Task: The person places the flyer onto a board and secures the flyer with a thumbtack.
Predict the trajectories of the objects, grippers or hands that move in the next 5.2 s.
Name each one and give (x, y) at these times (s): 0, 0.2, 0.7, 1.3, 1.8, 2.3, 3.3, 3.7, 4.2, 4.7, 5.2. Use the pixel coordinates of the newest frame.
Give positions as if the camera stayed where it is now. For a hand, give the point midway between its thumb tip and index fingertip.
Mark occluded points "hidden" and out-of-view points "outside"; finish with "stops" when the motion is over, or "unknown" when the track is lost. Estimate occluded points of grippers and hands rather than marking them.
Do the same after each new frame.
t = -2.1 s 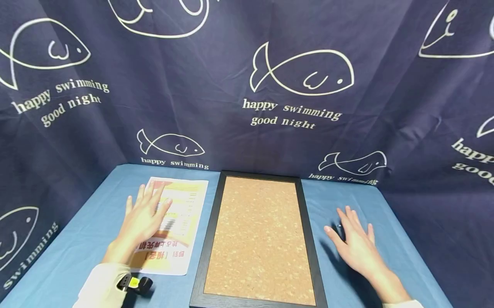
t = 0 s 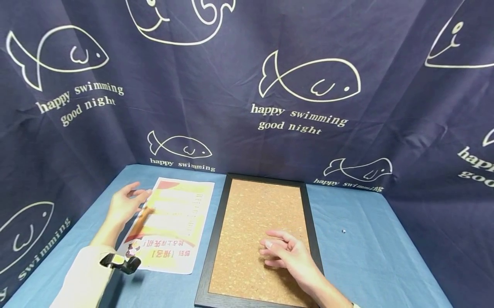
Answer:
yellow and white printed flyer: (173, 222) (173, 222) (173, 222) (173, 222) (173, 222) (172, 222) (172, 223) (171, 222) (168, 221) (163, 220) (163, 216)
left hand: (147, 187) (147, 187) (151, 188) (156, 191) (157, 193) (159, 195) (160, 195) (159, 196) (149, 192) (145, 191) (145, 187)
right hand: (271, 238) (263, 240) (245, 246) (220, 253) (209, 251) (203, 250) (201, 253) (199, 253) (202, 254) (205, 251) (206, 246)

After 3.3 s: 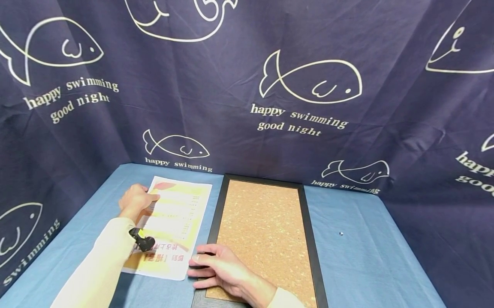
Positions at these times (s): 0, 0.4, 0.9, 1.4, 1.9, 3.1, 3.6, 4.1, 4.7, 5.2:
yellow and white printed flyer: (168, 225) (167, 224) (163, 223) (159, 222) (158, 218) (173, 220) (187, 222) (200, 226) (215, 229) (226, 231)
left hand: (155, 195) (154, 197) (144, 193) (139, 191) (139, 187) (154, 186) (166, 186) (177, 191) (191, 193) (202, 194)
right hand: (198, 256) (196, 257) (199, 258) (203, 255) (204, 249) (202, 253) (218, 257) (234, 258) (249, 263) (262, 265)

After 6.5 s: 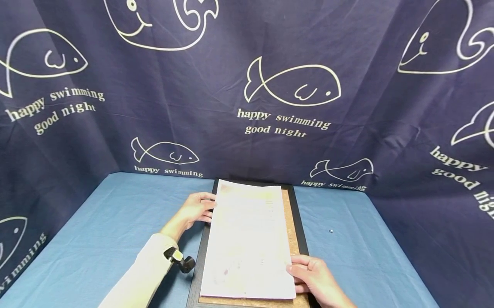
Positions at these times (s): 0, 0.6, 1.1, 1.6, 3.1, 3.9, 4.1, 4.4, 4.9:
left hand: (221, 202) (229, 203) (228, 204) (227, 205) (232, 227) (232, 239) stops
right hand: (287, 266) (296, 266) (293, 264) (293, 263) (338, 233) (337, 232) (336, 232) (336, 231) (332, 231)

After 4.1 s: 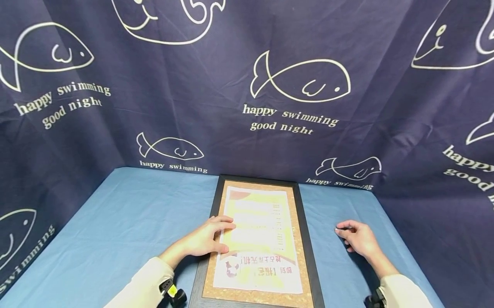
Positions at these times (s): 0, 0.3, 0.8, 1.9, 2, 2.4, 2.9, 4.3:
small metal thumbtack: (337, 229) (336, 229) (333, 229) (322, 223) (318, 222) (297, 214) (280, 208) (260, 194)
right hand: (342, 232) (341, 230) (337, 230) (328, 224) (323, 222) (304, 215) (285, 209) (266, 194)

